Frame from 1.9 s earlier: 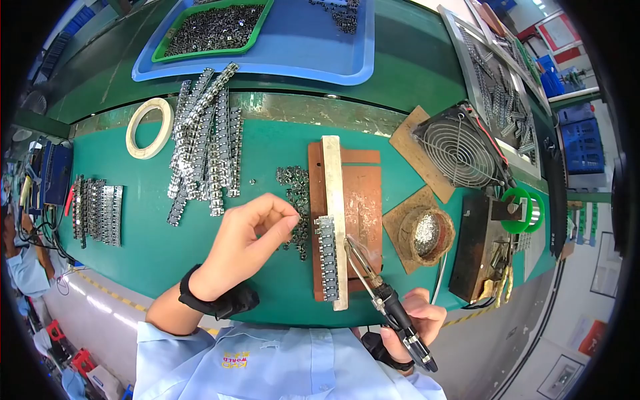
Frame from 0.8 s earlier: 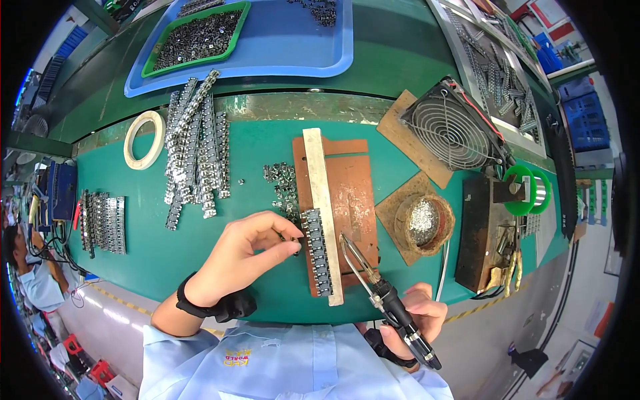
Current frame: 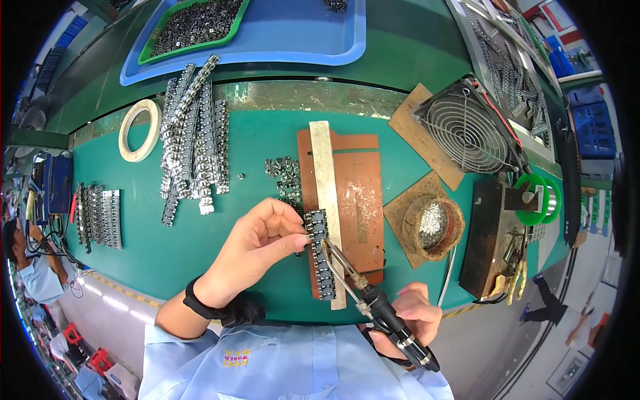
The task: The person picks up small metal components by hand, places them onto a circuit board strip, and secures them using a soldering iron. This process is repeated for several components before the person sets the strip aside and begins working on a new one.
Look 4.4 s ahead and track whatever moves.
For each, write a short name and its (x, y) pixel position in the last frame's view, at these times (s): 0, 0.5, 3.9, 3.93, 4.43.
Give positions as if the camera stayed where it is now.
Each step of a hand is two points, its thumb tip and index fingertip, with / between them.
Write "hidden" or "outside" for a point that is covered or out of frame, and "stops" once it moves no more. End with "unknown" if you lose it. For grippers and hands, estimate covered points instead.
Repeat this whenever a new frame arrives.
black soldering iron: (373, 300) hidden (391, 295) (391, 296) (400, 302)
left hand: (303, 240)/(298, 223) (304, 241)/(298, 223) (305, 234)/(302, 219) (304, 233)/(301, 219) (296, 257)/(301, 257)

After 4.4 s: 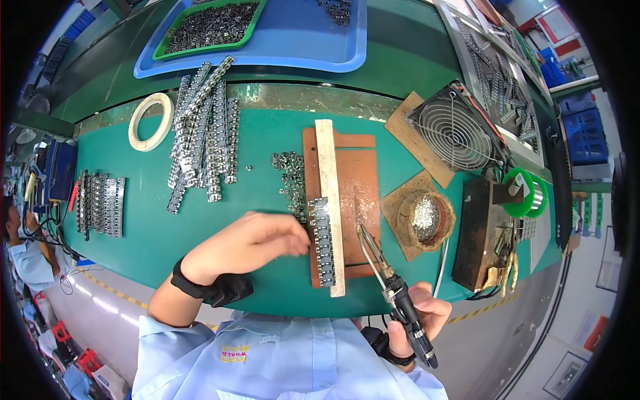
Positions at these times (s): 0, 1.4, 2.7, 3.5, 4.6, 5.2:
black soldering iron: (396, 290) (399, 289) (393, 275) (393, 270) (369, 292) (368, 289)
small metal component: hidden (291, 205) (310, 255) (310, 233) stops
left hand: (298, 244)/(302, 246) (281, 214)/(282, 202) (301, 259)/(306, 253) (301, 236)/(300, 227) (308, 234)/(304, 224) (308, 233)/(303, 221)
right hand: (384, 326)/(419, 303) (388, 324)/(421, 301) (374, 314)/(411, 291) (364, 303)/(393, 283) (360, 320)/(388, 296) (362, 317)/(387, 291)

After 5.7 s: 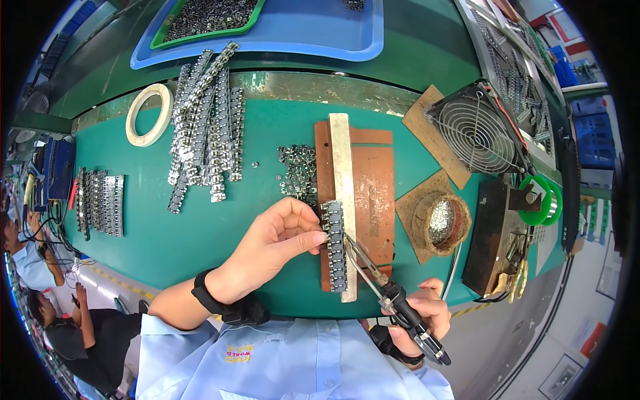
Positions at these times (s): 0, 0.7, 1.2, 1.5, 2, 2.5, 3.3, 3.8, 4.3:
black soldering iron: (393, 296) (388, 298) (379, 299) (380, 295) (411, 289) (427, 281) (430, 285) (412, 279) (408, 284)
right hand: (381, 325)/(412, 301) (377, 328)/(408, 305) (371, 325)/(398, 305) (372, 322)/(399, 302) (408, 319)/(426, 288) (420, 299)/(434, 284) (424, 297)/(435, 280) (397, 306)/(423, 288) (391, 311)/(420, 293)

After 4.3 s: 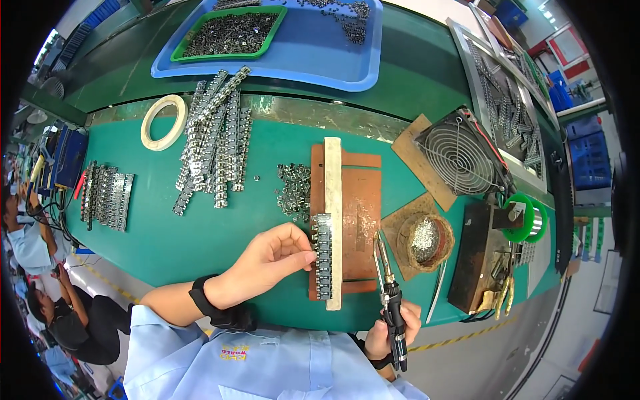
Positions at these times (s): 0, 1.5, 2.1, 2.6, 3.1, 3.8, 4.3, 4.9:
black soldering iron: (392, 298) (366, 312) (367, 314) (364, 315) (422, 301) (389, 297) stops
small metal component: hidden hidden hidden hidden hidden (288, 214) (285, 224) (310, 264)
right hand: (374, 324)/(403, 308) (358, 340)/(386, 321) (358, 342)/(386, 324) (357, 341)/(385, 325) (399, 319)/(426, 312) (370, 319)/(397, 312) stops

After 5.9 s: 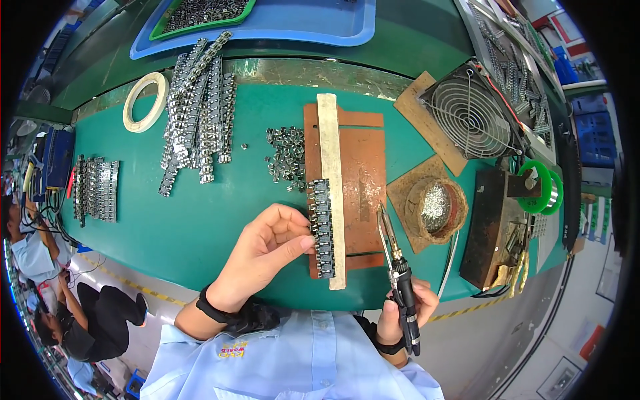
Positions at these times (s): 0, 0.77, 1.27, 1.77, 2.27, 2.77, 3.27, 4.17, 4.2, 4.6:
black soldering iron: (400, 273) (371, 299) (377, 295) (380, 294) (378, 296) (390, 291) (401, 272) stops
small metal component: hidden hidden hidden hidden hidden hidden hidden (291, 221) (293, 227) (307, 247)
left hand: (309, 238)/(308, 229) (309, 239)/(313, 246) (310, 239)/(314, 246) (312, 238)/(313, 247) (310, 239)/(314, 246) (308, 238)/(312, 245) (304, 232)/(310, 240) (284, 224)/(278, 219) (286, 230)/(281, 225) (300, 249)/(302, 242)
right hand: (383, 304)/(414, 287) (362, 328)/(391, 308) (371, 325)/(399, 303) (375, 326)/(403, 302) (377, 331)/(401, 304) (375, 332)/(402, 303) (394, 306)/(426, 274) (386, 305)/(415, 281) stops

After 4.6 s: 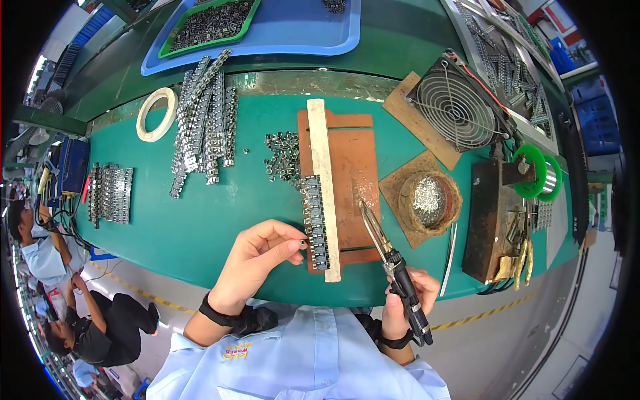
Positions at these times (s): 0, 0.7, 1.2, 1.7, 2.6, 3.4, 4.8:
black soldering iron: (395, 265) (396, 275) (370, 299) (369, 298) (368, 294) (368, 298) (370, 287)
right hand: (383, 298)/(412, 274) (388, 311)/(412, 284) (367, 329)/(394, 307) unknown

